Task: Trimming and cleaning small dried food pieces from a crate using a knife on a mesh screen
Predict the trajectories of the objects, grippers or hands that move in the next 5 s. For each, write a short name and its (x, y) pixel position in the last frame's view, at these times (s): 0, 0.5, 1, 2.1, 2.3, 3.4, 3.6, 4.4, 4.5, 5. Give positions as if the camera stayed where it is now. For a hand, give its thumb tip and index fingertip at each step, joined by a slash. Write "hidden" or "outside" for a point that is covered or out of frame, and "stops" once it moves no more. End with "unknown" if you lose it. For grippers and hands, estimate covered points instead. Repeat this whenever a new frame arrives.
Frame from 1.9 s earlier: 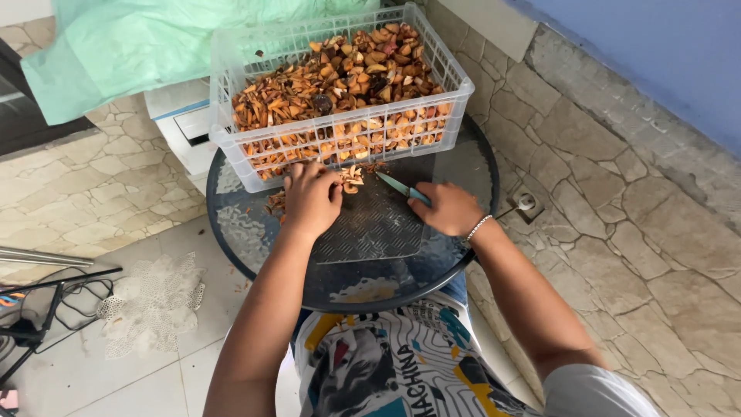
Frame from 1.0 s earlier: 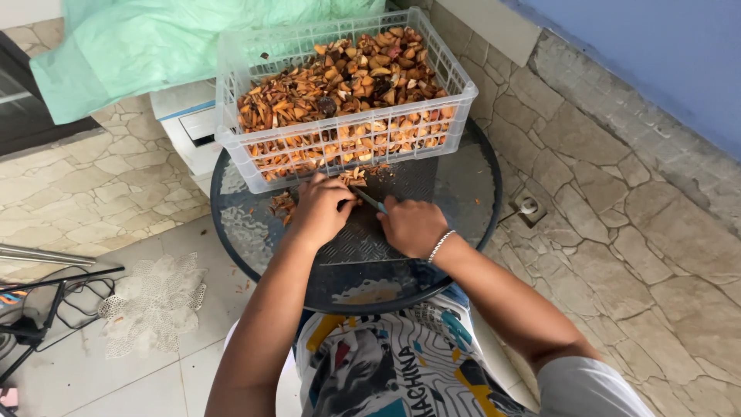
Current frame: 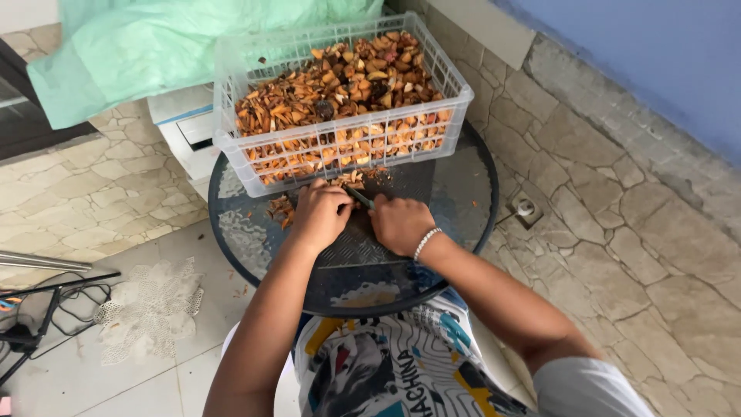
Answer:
small teal knife: (364, 200) (362, 205) (362, 201) (360, 204) (370, 194) (397, 170) stops
handful of orange dried food slices: (351, 180) (351, 180) (351, 180) (351, 180) (351, 180) (360, 189) (362, 181) (361, 160) (359, 155) hidden
left hand: (349, 206)/(350, 204) (350, 207)/(348, 205) (351, 209)/(349, 206) (345, 212)/(343, 213) (337, 204)/(318, 175) (371, 196)/(358, 176) (369, 192)/(357, 177) (362, 165)/(356, 169) (361, 159)/(355, 166) (194, 194)/(200, 212)
right hand: (371, 213)/(385, 210) (370, 219)/(383, 216) (370, 216)/(385, 213) (368, 217)/(383, 216) (376, 211)/(387, 212) (399, 188)/(400, 199) (400, 188)/(401, 199) (402, 191)/(415, 151) (402, 193)/(414, 149) (403, 197)/(406, 154)

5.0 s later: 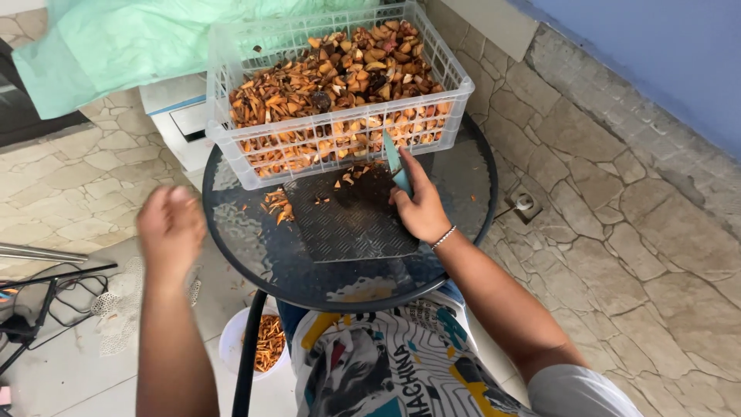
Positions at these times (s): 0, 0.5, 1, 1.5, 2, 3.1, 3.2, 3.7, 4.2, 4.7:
small bunch of dried food slivers: (351, 176) (351, 176) (351, 176) (351, 176) (351, 176) hidden hidden (354, 181) (358, 165) (347, 160)
left hand: (182, 189)/(189, 208) (153, 294)/(160, 299) (169, 300)/(177, 306) (169, 285)/(182, 304) (277, 222)/(280, 200) (375, 183)/(372, 162) (371, 182)/(368, 166) (367, 191)/(349, 165) (358, 173)/(350, 170) (348, 160)/(341, 166)
right hand: (398, 191)/(402, 147) (389, 194)/(389, 149) stops

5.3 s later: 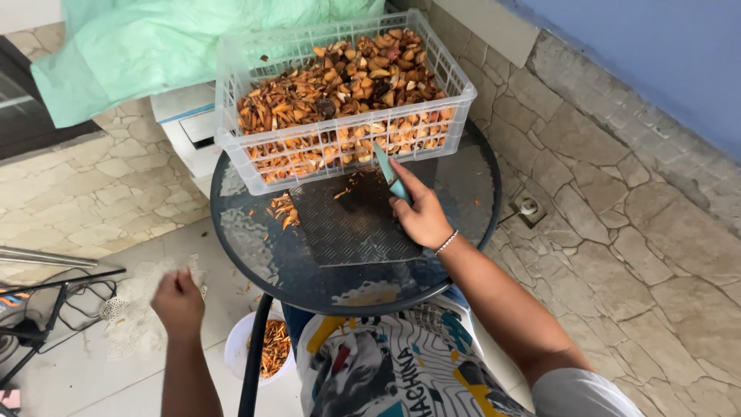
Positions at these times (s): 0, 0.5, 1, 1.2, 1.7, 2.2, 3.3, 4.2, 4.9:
small teal knife: (389, 174) (373, 196) (378, 184) (361, 190) (333, 194) (341, 197) (311, 219) (338, 211) (335, 217)
dried food scraps: (344, 191) (344, 191) (347, 185) (344, 190) (325, 196) (329, 195) hidden hidden hidden
left hand: (183, 267)/(185, 277) (225, 311)/(225, 319) (241, 328)/(240, 325) (232, 323)/(233, 318) (187, 276)/(177, 256) (185, 243)/(161, 230) (366, 92)/(366, 79) (377, 111)/(398, 104) (387, 102)/(394, 91)
right hand: (394, 202)/(392, 160) (381, 213)/(369, 184) (392, 212)/(391, 193) (376, 220)/(375, 198) (349, 223)/(348, 198) (352, 224)/(353, 200) (333, 245)/(321, 214) (353, 232)/(342, 204) (351, 236)/(334, 212)

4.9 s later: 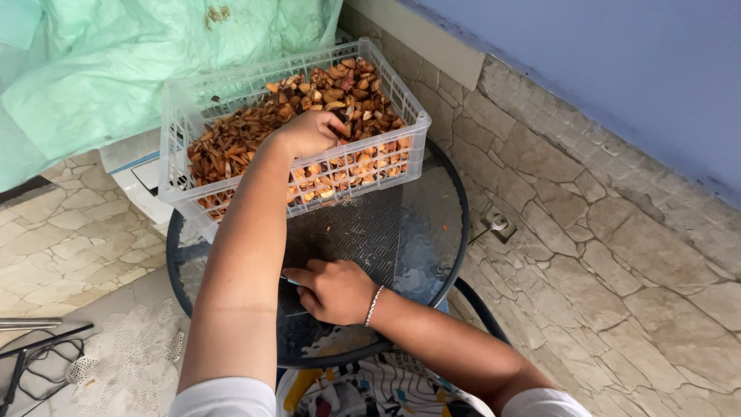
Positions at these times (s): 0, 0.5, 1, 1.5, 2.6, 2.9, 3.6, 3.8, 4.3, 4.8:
small teal knife: (286, 278) (345, 222) (286, 256) (275, 291) (354, 233) (340, 247) (312, 240) stops
small brown dried food piece: hidden hidden (212, 143) (244, 185) (304, 237) (305, 240) stops
left hand: (336, 144)/(343, 131) (261, 106)/(281, 94) (197, 138)/(219, 132) (250, 186)/(253, 178) (314, 244)/(305, 229) (314, 250)/(306, 237) (310, 249)/(306, 241) stops
right hand: (306, 296)/(285, 272) (360, 251)/(360, 244) (310, 283)/(300, 252) (298, 311)/(293, 287) (358, 248)/(371, 247) (353, 268)/(354, 241) (331, 272)/(316, 236) stops

